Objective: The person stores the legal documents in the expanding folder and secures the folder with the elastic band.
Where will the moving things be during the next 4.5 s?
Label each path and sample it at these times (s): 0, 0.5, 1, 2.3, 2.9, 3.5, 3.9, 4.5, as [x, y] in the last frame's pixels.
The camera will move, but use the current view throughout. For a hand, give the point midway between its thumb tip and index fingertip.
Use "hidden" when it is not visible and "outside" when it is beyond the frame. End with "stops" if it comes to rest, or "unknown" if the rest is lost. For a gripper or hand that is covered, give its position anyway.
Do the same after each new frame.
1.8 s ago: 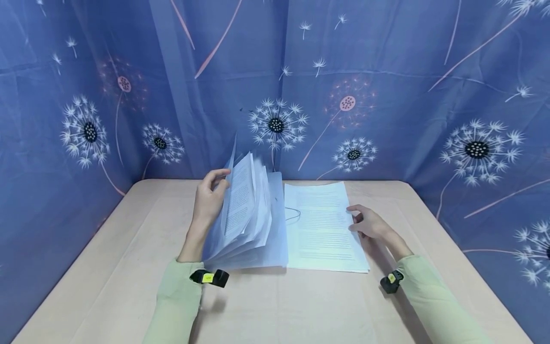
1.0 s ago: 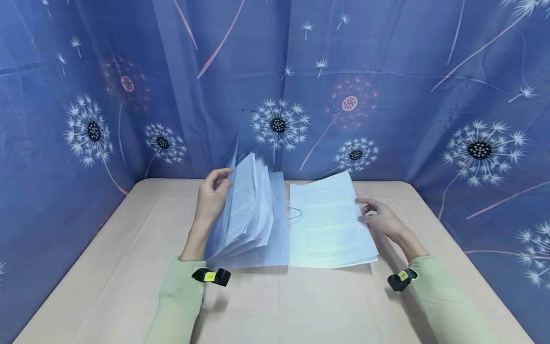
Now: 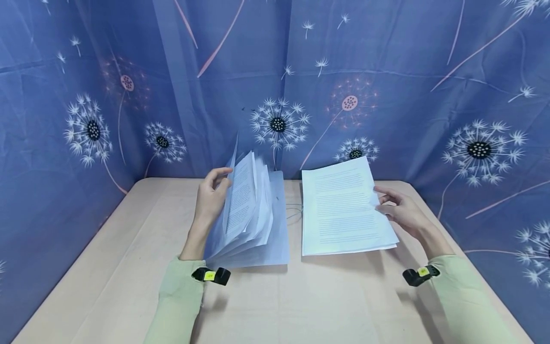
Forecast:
stack of printed documents: [345, 208] [347, 204] [338, 201] [318, 205] [320, 212] [314, 211] [308, 206] [299, 203]
right hand: [379, 197] [380, 194] [372, 189] [350, 190] [351, 199] [346, 197] [340, 191] [331, 190]

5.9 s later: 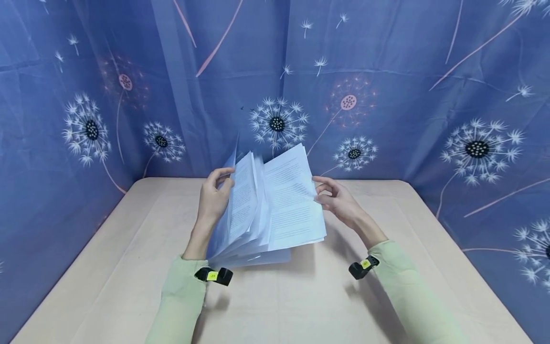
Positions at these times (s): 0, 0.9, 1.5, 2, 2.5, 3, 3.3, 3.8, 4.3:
stack of printed documents: [288, 203] [282, 208] [280, 212] [281, 213] [279, 211] [285, 215] [282, 215] stops
left hand: [235, 174] [237, 174] [238, 175] [242, 176] [246, 176] [244, 176] [247, 177] stops
right hand: [317, 188] [298, 193] [292, 197] [290, 199] [288, 199] [295, 200] [292, 202] [287, 203] [288, 204]

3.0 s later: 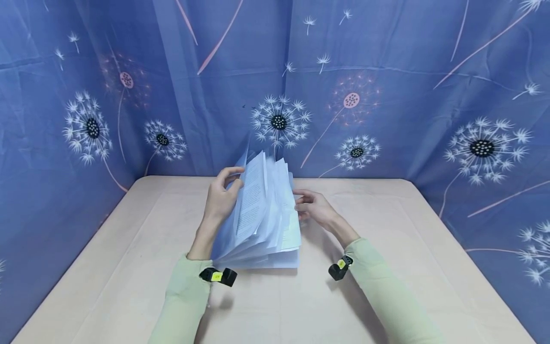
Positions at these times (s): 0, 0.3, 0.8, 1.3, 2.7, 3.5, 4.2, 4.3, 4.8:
left hand: [245, 175] [249, 176] [250, 176] [252, 177] [255, 178] [257, 179] [266, 184] [268, 185] [279, 193]
right hand: [296, 199] [294, 201] [289, 203] [289, 203] [296, 200] [294, 206] [310, 205] [311, 205] [317, 206]

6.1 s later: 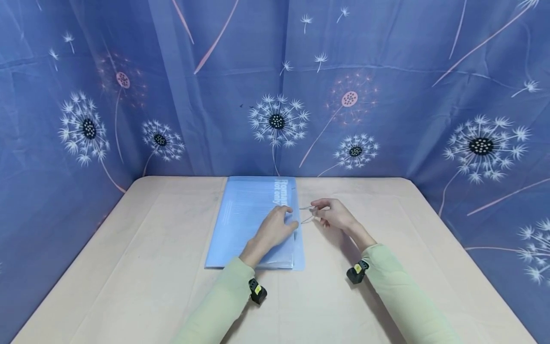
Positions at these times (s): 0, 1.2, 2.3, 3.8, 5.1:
thin elastic band: [307, 213] [301, 213] [283, 214] stops
left hand: [298, 216] [280, 223] stops
right hand: [316, 209] [305, 206] [284, 211] [279, 217] [281, 215]

